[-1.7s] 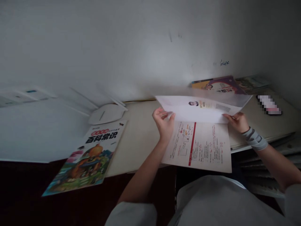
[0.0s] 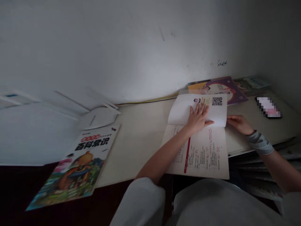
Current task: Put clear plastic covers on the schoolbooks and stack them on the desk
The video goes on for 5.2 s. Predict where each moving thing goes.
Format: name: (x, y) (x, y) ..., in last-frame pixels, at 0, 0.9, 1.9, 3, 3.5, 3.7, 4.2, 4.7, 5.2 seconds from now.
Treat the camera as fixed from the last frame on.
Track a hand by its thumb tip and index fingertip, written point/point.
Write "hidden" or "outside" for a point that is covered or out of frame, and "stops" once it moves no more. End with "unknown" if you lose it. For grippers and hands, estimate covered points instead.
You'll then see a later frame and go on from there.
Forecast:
blue physics book: (198, 133) (197, 135) (199, 136) (196, 133) (198, 150) (198, 151) (199, 146) (198, 146) (197, 150)
clear plastic book cover: (198, 102) (197, 106) (200, 103) (192, 105) (197, 156) (197, 157) (198, 147) (198, 139) (194, 153)
left hand: (213, 122)/(208, 106) (172, 121)/(172, 117) (169, 107)/(171, 112) (170, 128)/(169, 126) (172, 141)/(170, 135) (172, 136)/(171, 134) (174, 126)/(173, 126) (173, 124)/(171, 119) (173, 128)/(171, 120)
right hand: (225, 120)/(223, 120) (216, 117)/(220, 110) (182, 125)/(183, 112) (228, 123)/(227, 116) (223, 131)/(221, 126) (222, 126)/(223, 127) (222, 123)/(223, 123) (224, 123)/(225, 120) (206, 191)/(196, 175)

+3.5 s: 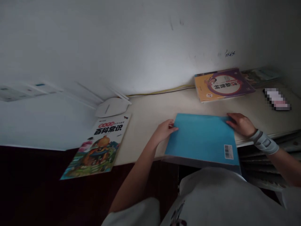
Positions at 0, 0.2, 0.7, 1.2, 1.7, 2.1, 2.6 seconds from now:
clear plastic book cover: (202, 143) (202, 144) (203, 136) (203, 128) (199, 140) (198, 137) (195, 134)
left hand: (178, 128)/(176, 123) (179, 123)/(178, 122) (180, 115)/(179, 116) (179, 113)/(178, 109) (179, 118)/(178, 110) (178, 113)/(177, 109) (176, 114)/(173, 110)
right hand: (228, 121)/(226, 116) (227, 117)/(227, 118) (227, 113)/(228, 114) (229, 113)/(230, 111) (210, 171)/(201, 158) (210, 159)/(201, 153) (220, 149)/(213, 144)

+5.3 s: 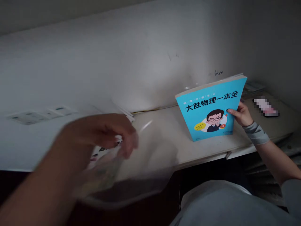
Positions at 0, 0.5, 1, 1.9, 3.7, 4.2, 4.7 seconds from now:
blue physics book: (212, 108) (208, 108) (184, 103) (181, 103) (212, 79) (205, 104) (201, 139)
clear plastic book cover: (134, 163) (161, 139) (179, 123) (180, 119) (195, 88) (197, 109) (198, 128)
right hand: (227, 111)/(227, 105) (223, 124)/(221, 116) (223, 131)/(221, 116) (208, 124)/(207, 122) (233, 106)/(232, 107) (227, 119)/(227, 120) (216, 146)/(211, 145)

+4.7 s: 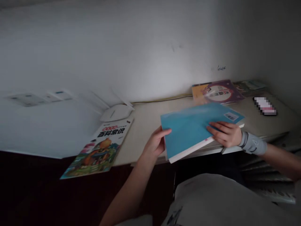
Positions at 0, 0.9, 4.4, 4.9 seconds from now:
blue physics book: (198, 130) (184, 124) (155, 148) (200, 128)
clear plastic book cover: (195, 119) (186, 120) (162, 140) (166, 138)
right hand: (212, 137)/(207, 136) (222, 116)/(220, 108) (215, 122)/(207, 117) (188, 155)/(181, 159)

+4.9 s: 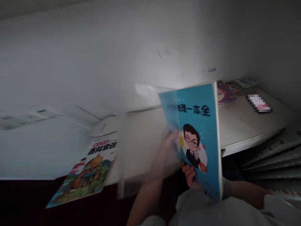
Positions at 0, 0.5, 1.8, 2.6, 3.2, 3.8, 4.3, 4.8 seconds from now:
blue physics book: (195, 135) (204, 147) (192, 154) (203, 138) (195, 142) (192, 143) (188, 144) hidden
clear plastic book cover: (154, 157) (160, 151) (132, 179) (125, 177) stops

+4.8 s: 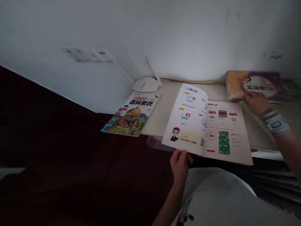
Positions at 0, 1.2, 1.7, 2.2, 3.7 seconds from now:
blue physics book: hidden (218, 135) (218, 137) (208, 132) (206, 130)
clear plastic book cover: (162, 131) (171, 134) (170, 133) (165, 132) (165, 138)
right hand: (243, 101)/(241, 96) (201, 122)/(197, 120) (201, 122)/(197, 121) (186, 112)/(189, 114) (185, 147)/(181, 140)

